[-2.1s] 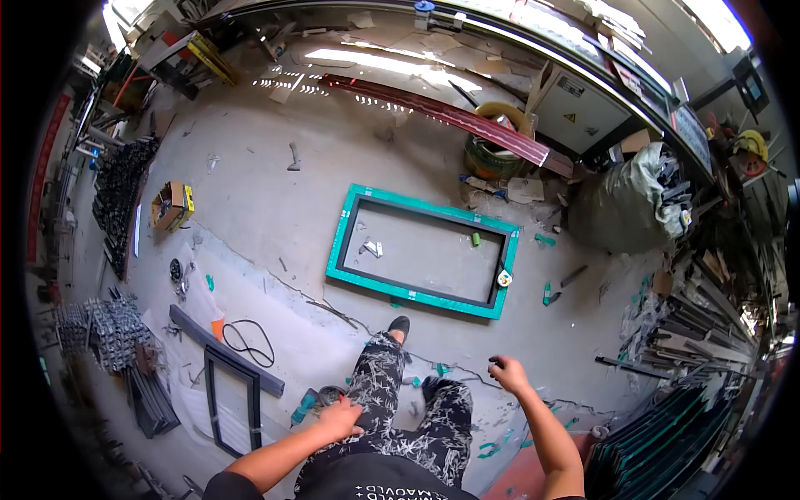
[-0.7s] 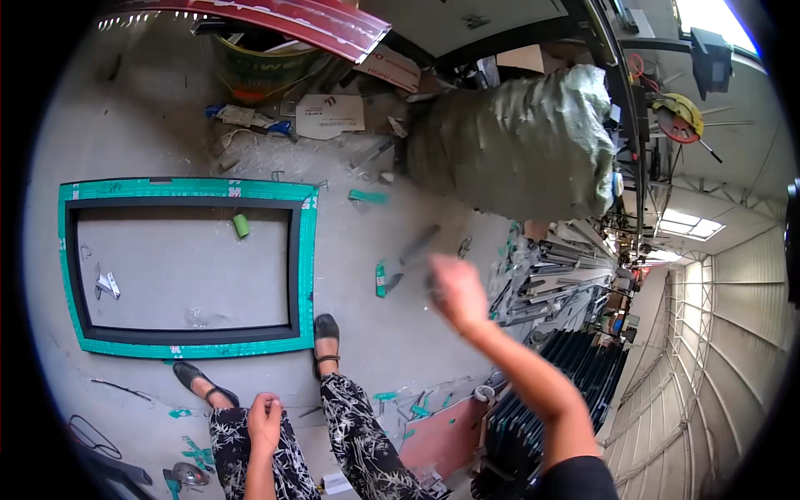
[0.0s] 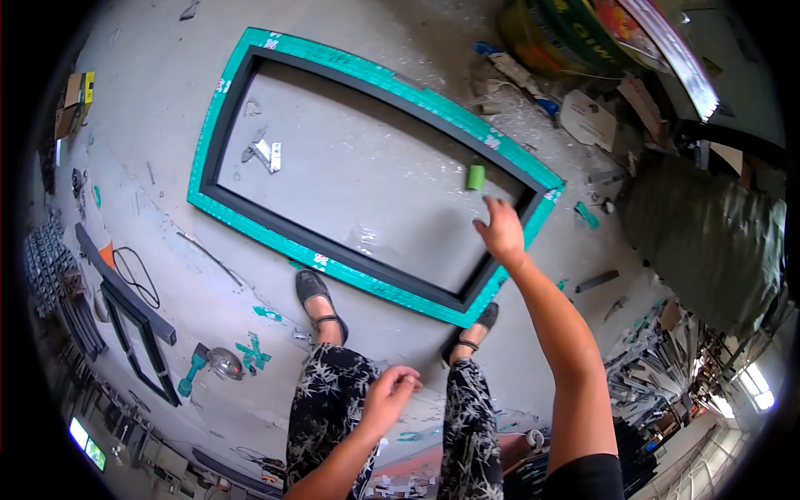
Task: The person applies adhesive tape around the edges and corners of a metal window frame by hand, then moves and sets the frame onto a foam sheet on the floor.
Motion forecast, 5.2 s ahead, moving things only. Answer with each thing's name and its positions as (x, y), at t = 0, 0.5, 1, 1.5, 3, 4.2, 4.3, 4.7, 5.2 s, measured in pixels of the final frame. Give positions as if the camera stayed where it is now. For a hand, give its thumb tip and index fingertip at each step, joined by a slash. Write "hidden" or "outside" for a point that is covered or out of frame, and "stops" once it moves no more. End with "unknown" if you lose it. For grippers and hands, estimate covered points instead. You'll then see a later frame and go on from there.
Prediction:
dark metal window frame with teal film: (369, 175) (369, 175) (359, 182) (314, 219) (317, 211) (321, 220) stops
small green roll of clear tape: (475, 177) (442, 151) (480, 140) (392, 324) (412, 334) (407, 365) (404, 367) (396, 376) (390, 392)
left hand: (411, 379)/(415, 377) (405, 375)/(414, 373) (384, 358)/(398, 358) (253, 317)/(254, 303) (252, 325)/(243, 319) (256, 346)/(259, 338) (261, 342)/(256, 341) (260, 346)/(255, 353) (268, 363)/(262, 364)
right hand: (478, 224)/(487, 200) (438, 157)/(454, 136) (461, 153)/(485, 134) (383, 335)/(393, 314) (395, 359)/(416, 323) (389, 379)/(408, 352) (387, 382)/(406, 356) (380, 384)/(397, 362) (376, 395)/(389, 382)

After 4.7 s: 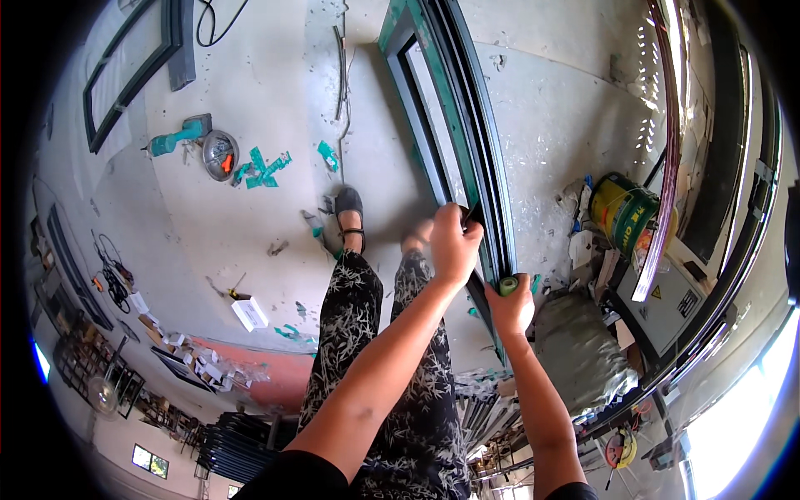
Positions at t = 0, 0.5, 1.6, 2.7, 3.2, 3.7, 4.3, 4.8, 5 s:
dark metal window frame with teal film: (458, 156) (454, 157) (455, 166) (464, 168) (451, 158) (392, 194) (380, 193) stops
small green roll of clear tape: (509, 286) (494, 292) (502, 289) (506, 290) (488, 296) (415, 317) (415, 319) (409, 315) (403, 315)
left hand: (471, 221)/(462, 220) (454, 230)/(446, 227) (457, 237)/(459, 234) (458, 314)/(460, 311) (439, 237)/(434, 229) (397, 283)/(393, 278) (382, 280)/(379, 271) (389, 317)/(389, 301) (402, 336)/(396, 301)
right hand: (489, 285)/(515, 281) (474, 289)/(502, 287) (481, 289)/(507, 287) (489, 288)/(511, 286) (474, 302)/(496, 289) (405, 327)/(421, 309) (397, 324)/(418, 311) (431, 303)/(398, 301) (430, 313)/(406, 298)

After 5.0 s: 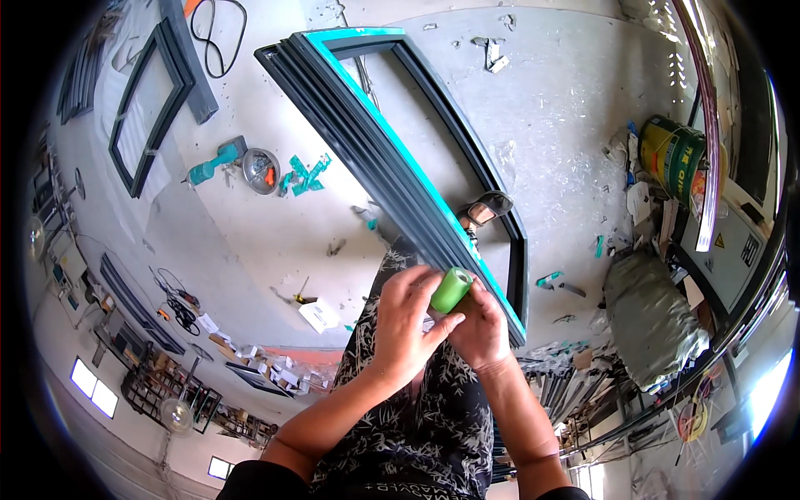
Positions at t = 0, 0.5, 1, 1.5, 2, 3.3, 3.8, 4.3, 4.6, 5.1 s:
small green roll of clear tape: (451, 290) (447, 296) (428, 313) (421, 298) (445, 318) (449, 311) (448, 312) (436, 309) (445, 307) (443, 300)
left hand: (453, 313)/(442, 276) (413, 308)/(419, 285) (412, 320)/(430, 295) (421, 316)/(414, 284) (434, 333)/(434, 287) (429, 329)/(435, 319) (419, 322)/(427, 306) (412, 313)/(412, 296) (419, 313)/(420, 307) (413, 311)/(415, 304)
right hand: (479, 285)/(453, 273) (450, 321)/(452, 266) (416, 339)/(440, 278) (427, 339)/(441, 275) (481, 317)/(427, 291) (484, 305)/(423, 290) (480, 306)/(421, 289) (468, 309)/(426, 286) (475, 300)/(426, 284) (471, 301)/(432, 278)

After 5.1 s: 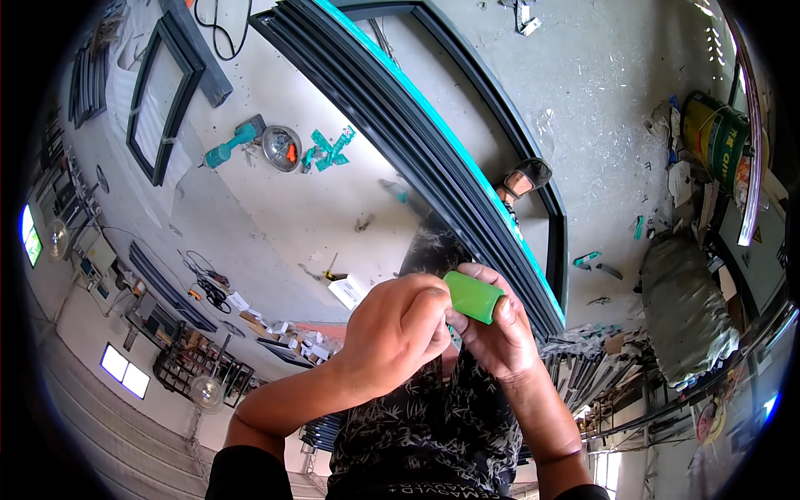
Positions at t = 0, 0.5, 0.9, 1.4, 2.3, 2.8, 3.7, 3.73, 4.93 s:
dark metal window frame with teal film: (438, 141) (438, 141) (438, 141) (438, 141) (458, 142) (459, 141) (447, 130) (445, 128) (444, 144)
small green roll of clear tape: (474, 296) (467, 325) (516, 298) (492, 349) (544, 216) (524, 239) (473, 291) (474, 290) (546, 210)
left hand: (438, 309)/(440, 302) (432, 324)/(439, 321) (435, 374)/(436, 383) (375, 359)/(367, 362) (512, 214)/(525, 217) (520, 201)/(523, 195) (487, 292)/(479, 265) (489, 292)/(480, 266) (500, 203)/(497, 191)
right hand: (507, 300)/(463, 267) (478, 337)/(455, 281) (539, 304)/(505, 275) (492, 394)/(473, 346) (533, 221)/(540, 206) (536, 214)/(539, 210) (507, 283)/(545, 233) (511, 289)/(540, 240) (524, 222)/(546, 197)

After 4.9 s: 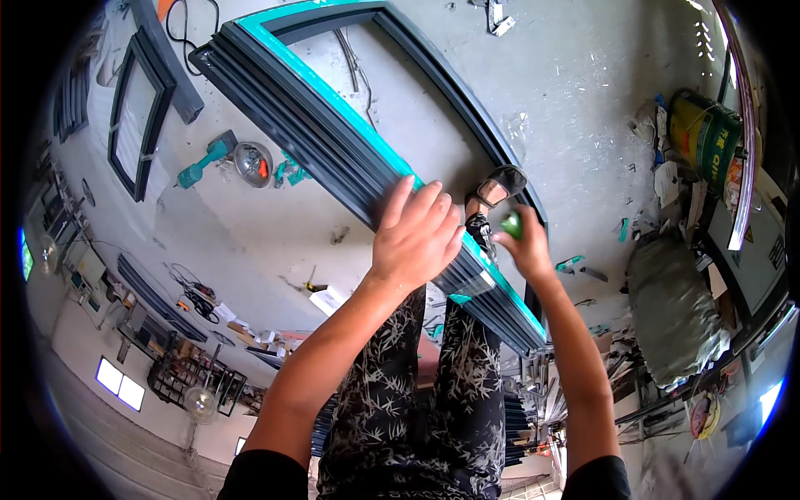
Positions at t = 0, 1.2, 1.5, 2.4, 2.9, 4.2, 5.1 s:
small green roll of clear tape: (512, 226) (453, 336) (508, 298) (434, 317) (464, 330) (567, 344) (693, 301)
left hand: (455, 230)/(452, 217) (420, 308)/(440, 306) (403, 210)/(429, 211) (424, 292)/(444, 307) (447, 318)/(449, 317) (472, 236)/(469, 239) (494, 275)/(471, 265)
right hand: (489, 240)/(513, 213) (453, 347)/(457, 313) (503, 308)/(504, 276) (450, 312)/(459, 286) (441, 335)/(462, 315) (526, 351)/(553, 340) (691, 289)/(688, 290)

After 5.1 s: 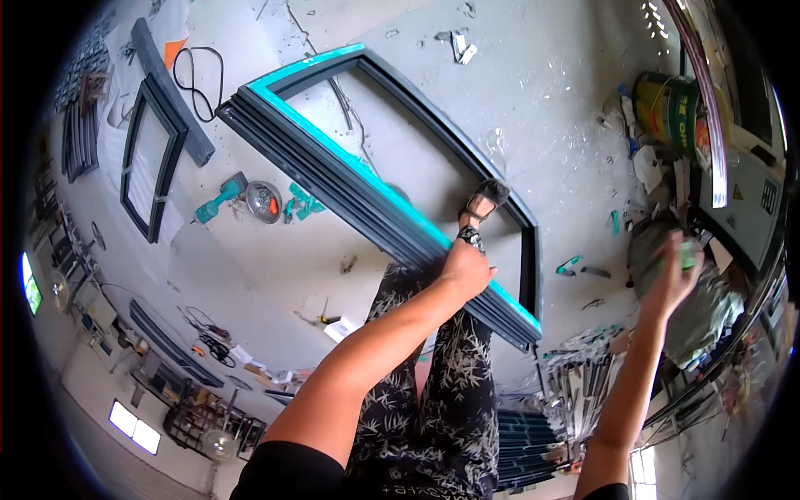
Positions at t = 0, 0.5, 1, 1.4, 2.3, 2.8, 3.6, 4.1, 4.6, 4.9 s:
dark metal window frame with teal film: (398, 190) (385, 189) (400, 156) (379, 33) outside outside outside outside outside outside
small green roll of clear tape: (685, 256) (573, 328) (650, 320) (770, 310) hidden (766, 250) (390, 63) (386, 75) (398, 56) (404, 47)
left hand: (497, 272)/(476, 266) (514, 283)/(491, 290) (497, 109)/(425, 134) unknown
right hand: (679, 245)/(678, 248) (560, 322)/(571, 321) (636, 310)/(636, 297) (746, 380)/(736, 262) unknown

